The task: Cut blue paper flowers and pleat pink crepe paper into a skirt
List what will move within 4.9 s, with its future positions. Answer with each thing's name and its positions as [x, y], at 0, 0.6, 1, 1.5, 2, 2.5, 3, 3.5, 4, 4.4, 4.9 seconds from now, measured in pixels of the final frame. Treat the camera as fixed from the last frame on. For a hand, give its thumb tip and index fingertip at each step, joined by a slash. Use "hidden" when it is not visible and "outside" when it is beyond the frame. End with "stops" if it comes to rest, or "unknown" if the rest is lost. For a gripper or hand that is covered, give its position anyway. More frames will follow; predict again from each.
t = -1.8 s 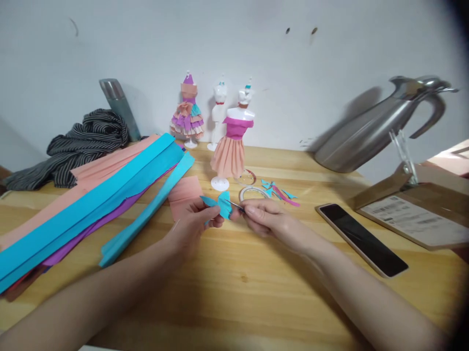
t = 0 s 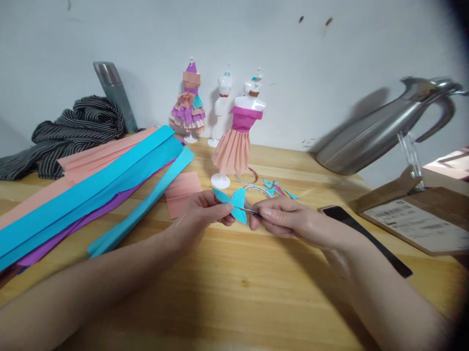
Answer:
left hand: [237, 204]/[231, 210] [235, 210]/[233, 213] [234, 213]/[233, 215] [233, 213]/[232, 215] [234, 210]/[232, 214] [233, 210]/[232, 214] [234, 211]/[232, 215] [234, 211]/[232, 215] stops
right hand: [257, 207]/[253, 230] [254, 208]/[253, 230] [252, 210]/[249, 230] [251, 210]/[249, 229] [250, 211]/[251, 229] [251, 210]/[252, 229] [251, 210]/[265, 229] [253, 209]/[278, 227] stops

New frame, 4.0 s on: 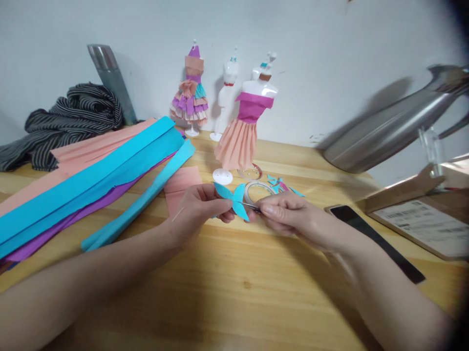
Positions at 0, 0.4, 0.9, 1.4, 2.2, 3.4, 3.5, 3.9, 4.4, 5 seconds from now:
blue paper flower: [234, 201] [235, 202] [235, 203] [235, 202] [235, 203] [234, 200] [233, 199] [239, 205] [239, 211] [241, 209]
small blue-handled snips: [252, 206] [251, 207] [250, 207] [250, 207] [251, 208] [261, 200] [261, 194] [259, 194] [260, 196] [258, 199]
left hand: [236, 204]/[235, 209] [236, 205]/[234, 210] [237, 205]/[234, 210] [236, 206]/[235, 209] [236, 207]/[235, 210] [236, 203]/[233, 208] [234, 204]/[234, 207] [237, 208]/[233, 211] [233, 208]/[230, 218] [237, 214]/[236, 225]
right hand: [260, 205]/[280, 228] [258, 206]/[280, 228] [257, 205]/[282, 226] [257, 205]/[281, 228] [257, 205]/[284, 227] [267, 197]/[264, 219] [267, 201]/[263, 216] [245, 210]/[252, 214] [245, 214]/[259, 222] [243, 218]/[249, 221]

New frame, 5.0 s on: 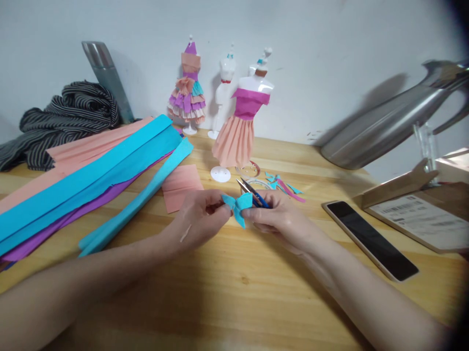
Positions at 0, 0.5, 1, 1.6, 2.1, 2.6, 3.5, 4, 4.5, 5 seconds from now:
blue paper flower: [238, 206] [238, 202] [241, 205] [235, 218] [230, 212] [228, 198] stops
small blue-handled snips: [254, 195] [255, 194] [255, 197] [247, 211] [264, 189] [245, 208] [241, 204] stops
left hand: [234, 210]/[233, 221] [234, 213]/[236, 222] [224, 214]/[231, 223] [239, 222]/[237, 214] [233, 212]/[232, 209] [234, 196]/[227, 194] [231, 195]/[223, 193] [233, 196]/[227, 195] stops
right hand: [240, 214]/[246, 217] [233, 209]/[244, 218] [238, 211]/[252, 218] [229, 230]/[243, 231] [264, 189]/[256, 211] [249, 205]/[251, 230] [245, 202]/[248, 227] [242, 203]/[248, 228] stops

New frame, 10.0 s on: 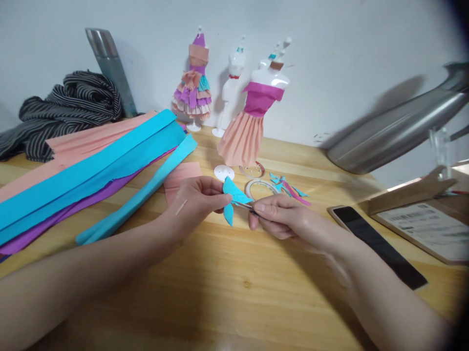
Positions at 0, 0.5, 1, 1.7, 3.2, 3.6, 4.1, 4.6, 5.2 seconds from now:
right hand: [250, 204]/[254, 229] [243, 215]/[267, 227] [255, 205]/[256, 225] [251, 203]/[254, 230] [248, 204]/[253, 230] [245, 205]/[253, 229] stops

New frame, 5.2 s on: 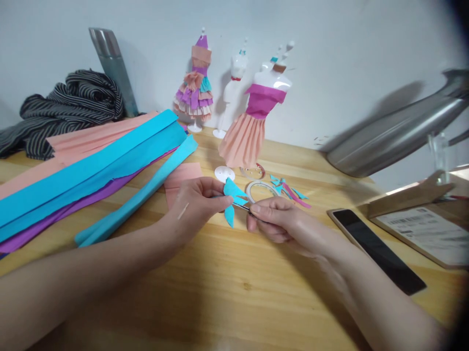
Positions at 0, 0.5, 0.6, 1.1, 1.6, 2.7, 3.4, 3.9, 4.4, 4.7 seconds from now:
right hand: [245, 207]/[253, 230] [247, 207]/[254, 230] [247, 206]/[254, 230] [249, 208]/[254, 230] [253, 204]/[254, 229] [255, 211]/[253, 201] [254, 210]/[254, 207] [253, 211]/[254, 207] [254, 211]/[257, 209] [253, 212]/[258, 210]

